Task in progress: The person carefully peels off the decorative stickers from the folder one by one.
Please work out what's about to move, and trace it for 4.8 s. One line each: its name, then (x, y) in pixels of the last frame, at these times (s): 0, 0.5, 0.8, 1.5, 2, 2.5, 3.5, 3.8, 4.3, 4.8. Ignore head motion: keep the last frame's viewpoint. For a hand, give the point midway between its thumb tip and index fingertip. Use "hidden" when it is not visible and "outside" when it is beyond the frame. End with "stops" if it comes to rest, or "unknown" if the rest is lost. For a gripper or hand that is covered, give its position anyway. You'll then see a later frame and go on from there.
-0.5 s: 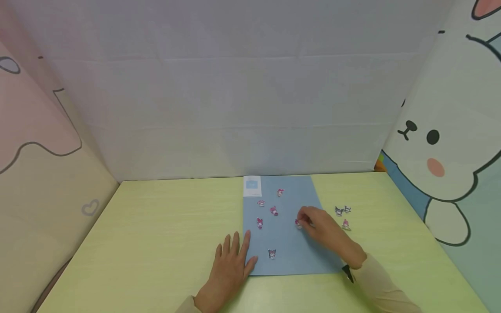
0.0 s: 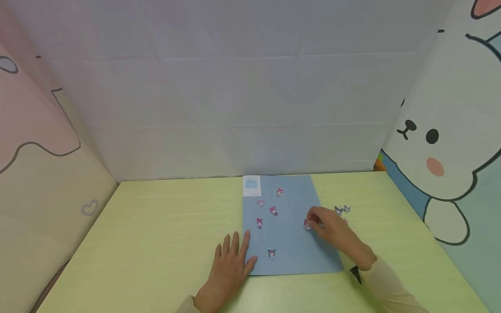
pink cartoon character sticker: (307, 224) (317, 224) (323, 223) (338, 219) (348, 219) (353, 221) (352, 223) hidden hidden hidden
right hand: (307, 223) (317, 222) (324, 221) (339, 217) (349, 216) (354, 219) (351, 220) (346, 217) (333, 209) (324, 206)

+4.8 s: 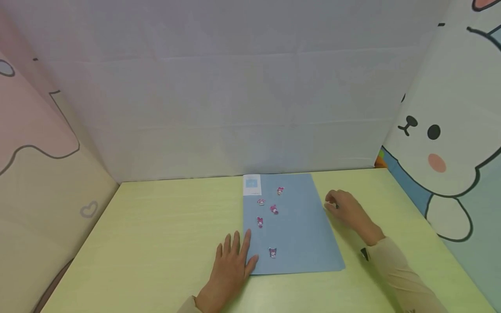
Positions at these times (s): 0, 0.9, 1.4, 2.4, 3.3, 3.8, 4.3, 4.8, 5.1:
right hand: (325, 204) (310, 201) (300, 199) (284, 198) (280, 192) stops

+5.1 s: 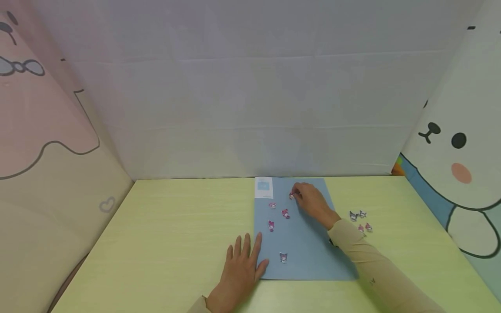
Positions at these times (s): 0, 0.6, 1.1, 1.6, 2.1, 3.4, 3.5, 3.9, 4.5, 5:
pink cartoon character sticker: (292, 196) (295, 194) (301, 194) (310, 196) (321, 197) (342, 204) stops
right hand: (294, 194) (299, 192) (303, 192) (312, 194) (321, 196) (340, 203) (340, 204) (340, 204) (341, 206) (340, 211)

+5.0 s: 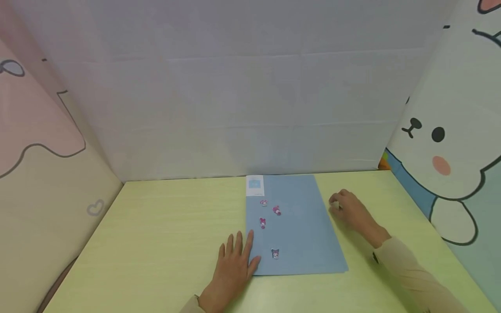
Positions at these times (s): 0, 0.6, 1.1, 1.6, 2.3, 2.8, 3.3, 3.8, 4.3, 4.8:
purple cartoon character sticker: (275, 254) (275, 254) (275, 254) (275, 254) (275, 254) (275, 254) (276, 253) (275, 250) (268, 244) (259, 241)
left hand: (255, 246) (255, 245) (255, 245) (255, 245) (262, 245) (270, 248) (272, 249) (272, 249) (265, 245) (255, 240)
right hand: (330, 207) (326, 215) (321, 225) (318, 230) (313, 234) stops

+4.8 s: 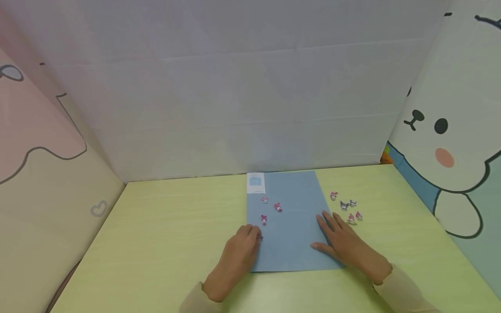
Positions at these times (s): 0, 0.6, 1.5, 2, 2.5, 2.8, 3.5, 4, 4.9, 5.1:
purple cartoon character sticker: (260, 238) (247, 235) (236, 239) (235, 243) hidden hidden hidden hidden hidden hidden
left hand: (256, 238) (241, 234) (231, 240) (232, 240) (233, 237) (237, 232) (248, 224) (255, 221) (263, 222) (263, 222)

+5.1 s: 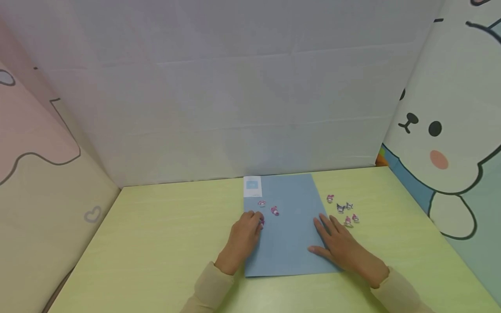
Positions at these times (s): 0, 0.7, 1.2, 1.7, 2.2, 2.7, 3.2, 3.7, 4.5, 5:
magenta cartoon character sticker: (261, 223) (259, 220) (251, 220) (238, 221) (230, 224) (226, 227) (226, 229) hidden hidden (225, 228)
left hand: (260, 223) (258, 221) (249, 221) (238, 221) (228, 224) (225, 227) (224, 229) (229, 224) (249, 212) (258, 210)

